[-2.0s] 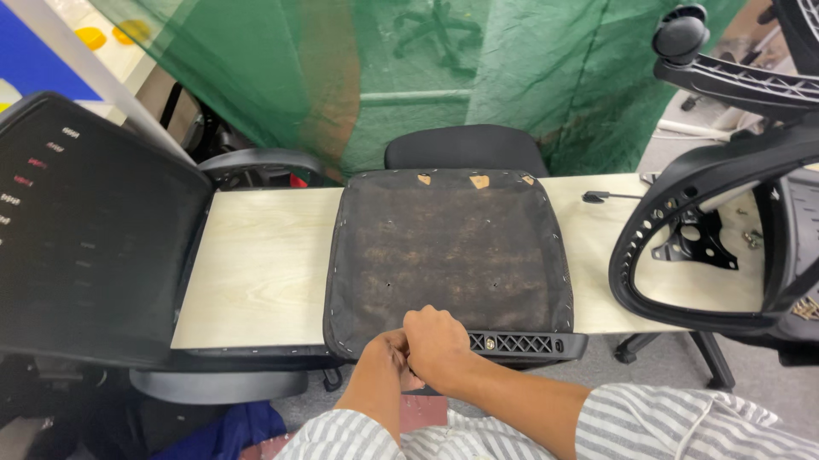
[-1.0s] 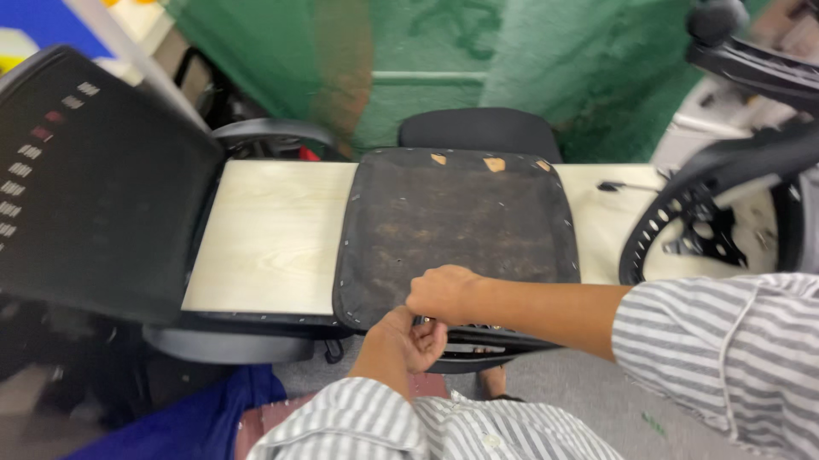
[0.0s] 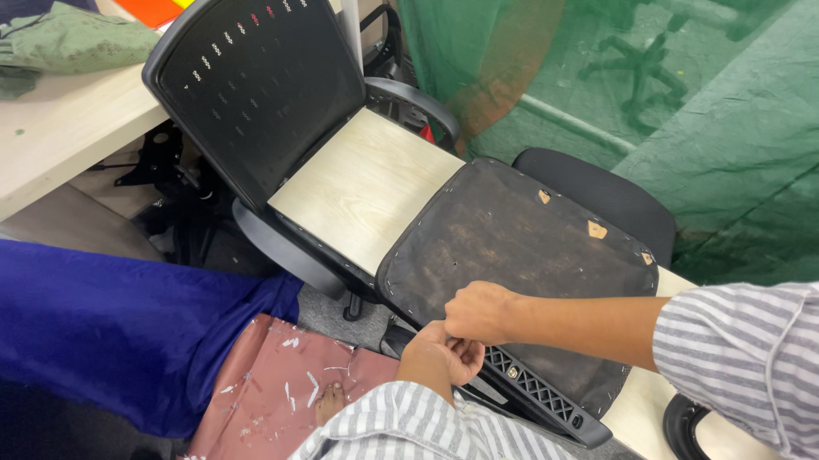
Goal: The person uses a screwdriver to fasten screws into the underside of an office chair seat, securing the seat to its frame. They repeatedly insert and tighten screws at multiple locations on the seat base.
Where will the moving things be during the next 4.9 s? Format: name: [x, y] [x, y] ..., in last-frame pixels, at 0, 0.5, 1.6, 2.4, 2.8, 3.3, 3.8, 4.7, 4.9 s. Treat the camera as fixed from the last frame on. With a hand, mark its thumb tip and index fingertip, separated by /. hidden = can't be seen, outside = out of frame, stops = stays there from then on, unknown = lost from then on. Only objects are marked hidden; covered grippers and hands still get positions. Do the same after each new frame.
red and black screwdriver: hidden hidden hidden hidden [516, 341] [559, 364] [649, 429] outside outside
left hand: [456, 318]/[466, 326] [461, 322]/[460, 333] [455, 321]/[452, 329] [471, 323]/[469, 349] [492, 311]/[503, 326] [550, 303]/[564, 328] [693, 376]/[701, 412] outside outside
right hand: [478, 331]/[481, 326] [471, 346]/[471, 341] [454, 347]/[457, 335] [482, 342]/[497, 331] [526, 351]/[541, 369] [651, 423]/[640, 431] [751, 451]/[732, 449] outside outside

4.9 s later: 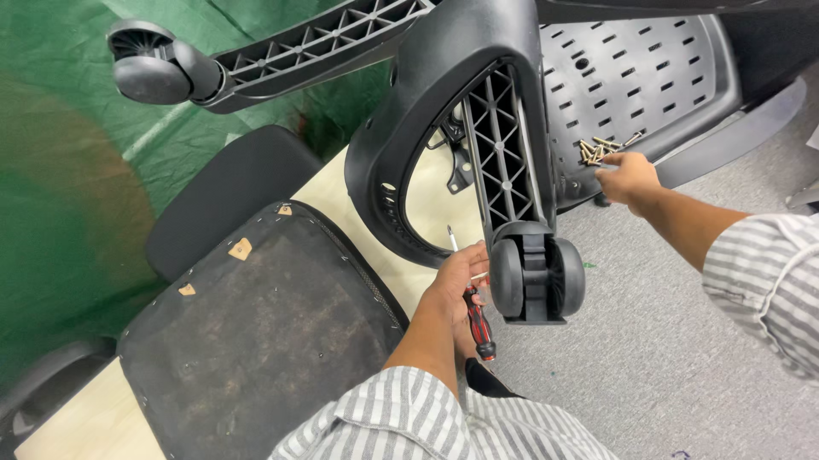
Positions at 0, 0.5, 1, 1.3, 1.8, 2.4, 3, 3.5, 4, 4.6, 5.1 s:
red and black screwdriver: [473, 304] [467, 304] [460, 309] [454, 312] [451, 314] [402, 342] [315, 379] [286, 433] [266, 439] outside [211, 450]
brass screw: hidden hidden hidden hidden [588, 210] [424, 282] [313, 312] [282, 378] [245, 411] [231, 449] [212, 433]
left hand: [481, 242]/[496, 257] [476, 243]/[498, 256] [462, 250]/[489, 260] [457, 254]/[483, 264] [455, 253]/[468, 259] [410, 284]/[414, 281] [316, 326]/[315, 316] [285, 380]/[276, 365] outside/[228, 420] outside/[219, 418] outside
right hand: [599, 175]/[605, 163] [602, 182]/[599, 175] [613, 166]/[619, 167] [608, 166]/[619, 164] [580, 223]/[581, 227] [417, 288]/[413, 297] [316, 309]/[324, 322] [281, 374]/[288, 374] [244, 415]/[249, 404] outside/[234, 440] [223, 454]/[212, 424]

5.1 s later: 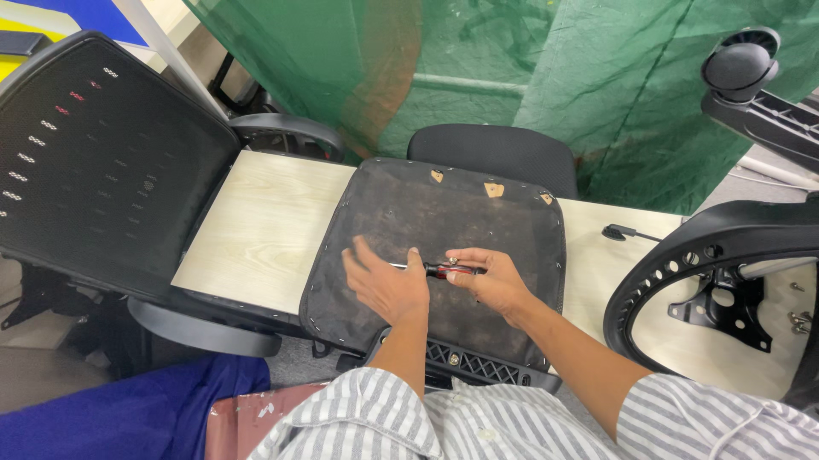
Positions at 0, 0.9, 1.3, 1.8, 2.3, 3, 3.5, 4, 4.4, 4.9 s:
red and black screwdriver: [439, 270] [460, 278] [535, 299] [569, 347] [577, 391] [589, 399] [585, 402] [570, 394] [558, 377] [580, 362]
brass screw: [452, 261] [437, 257] [441, 292] [485, 343] [519, 370] [525, 367] stops
left hand: [412, 252]/[357, 240] [438, 255]/[432, 253] [441, 292]/[438, 293] [485, 347]/[486, 337] [519, 370]/[519, 366] [522, 370]/[520, 361] [528, 370]/[522, 364] [524, 374]/[514, 373] [526, 372]/[515, 374] [528, 376]/[525, 367]
right hand: [452, 279]/[449, 257] [461, 287]/[460, 260] [556, 271]/[550, 281] [554, 306]/[555, 312] [553, 351]/[546, 350] [566, 361]/[560, 357] [557, 368]/[550, 365] [542, 387]/[537, 382] [542, 384]/[536, 373] [554, 341]/[553, 346]

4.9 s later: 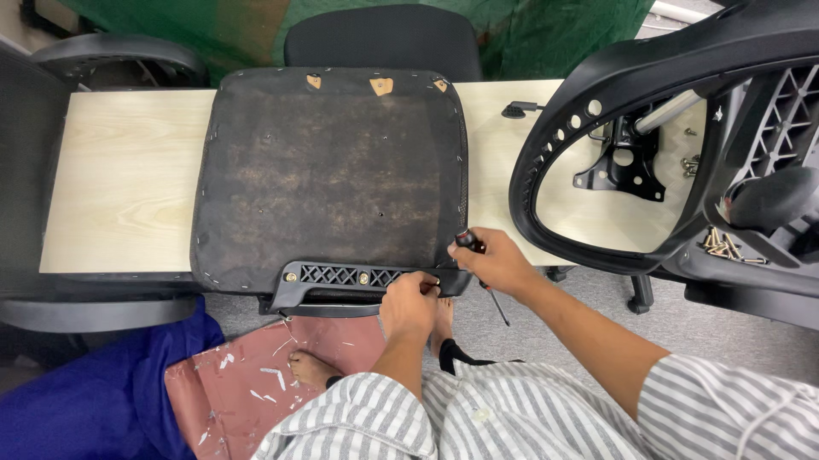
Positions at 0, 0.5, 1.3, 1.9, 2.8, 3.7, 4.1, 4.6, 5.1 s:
red and black screwdriver: [479, 264] [470, 247] [456, 259] [449, 279] [456, 281] [453, 286] [444, 296] [443, 272] [441, 287]
brass screw: [434, 285] [436, 286] [438, 286] hidden hidden hidden [445, 321] stops
left hand: [435, 290]/[433, 282] [435, 288]/[433, 282] [435, 290]/[432, 285] [458, 304]/[437, 292] [473, 317]/[448, 302] [472, 296]/[449, 276] [446, 313]/[425, 291] [458, 342]/[431, 313] [449, 333]/[440, 318]
right hand: [451, 250]/[454, 255] [473, 243]/[478, 226] [450, 274]/[446, 240] [432, 288]/[457, 261] [449, 291]/[465, 268] [432, 262]/[459, 255] [448, 300]/[440, 284] [426, 281]/[455, 261] [448, 295]/[437, 275]

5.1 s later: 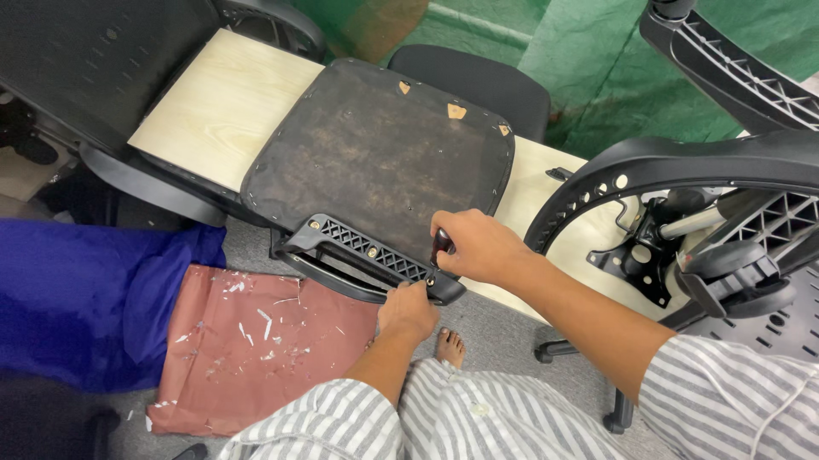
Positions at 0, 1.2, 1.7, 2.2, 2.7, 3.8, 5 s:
left hand: [428, 309]/[425, 296] [425, 318]/[430, 284] [429, 321]/[430, 280] [427, 322]/[429, 280] [431, 321]/[430, 280] [421, 315]/[423, 298] [445, 270]/[434, 267]
right hand: [443, 258]/[441, 240] [431, 258]/[443, 239] [439, 263]/[433, 232] [437, 264]/[442, 237] [433, 250]/[452, 243] [426, 273]/[438, 255] [445, 277]/[436, 259]

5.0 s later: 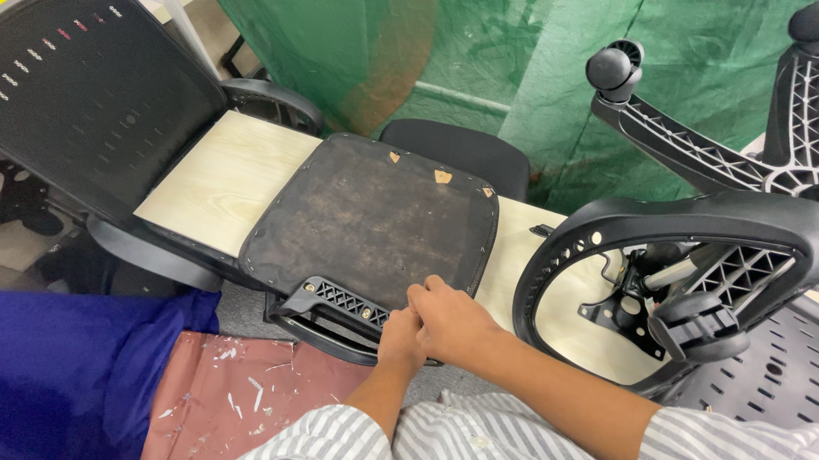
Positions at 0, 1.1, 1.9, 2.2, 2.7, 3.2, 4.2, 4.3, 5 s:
left hand: [435, 322]/[425, 320] [439, 332]/[423, 323] [422, 329]/[418, 319] [418, 334]/[416, 316] [422, 342]/[417, 323] [429, 336]/[416, 327] [428, 342]/[417, 324] stops
right hand: [432, 328]/[423, 311] [392, 308]/[438, 308] [432, 320]/[409, 306] [421, 311]/[418, 295] [409, 318]/[441, 298] [397, 324]/[424, 302] [413, 323]/[435, 307] [408, 323]/[440, 307] [424, 326]/[419, 314]

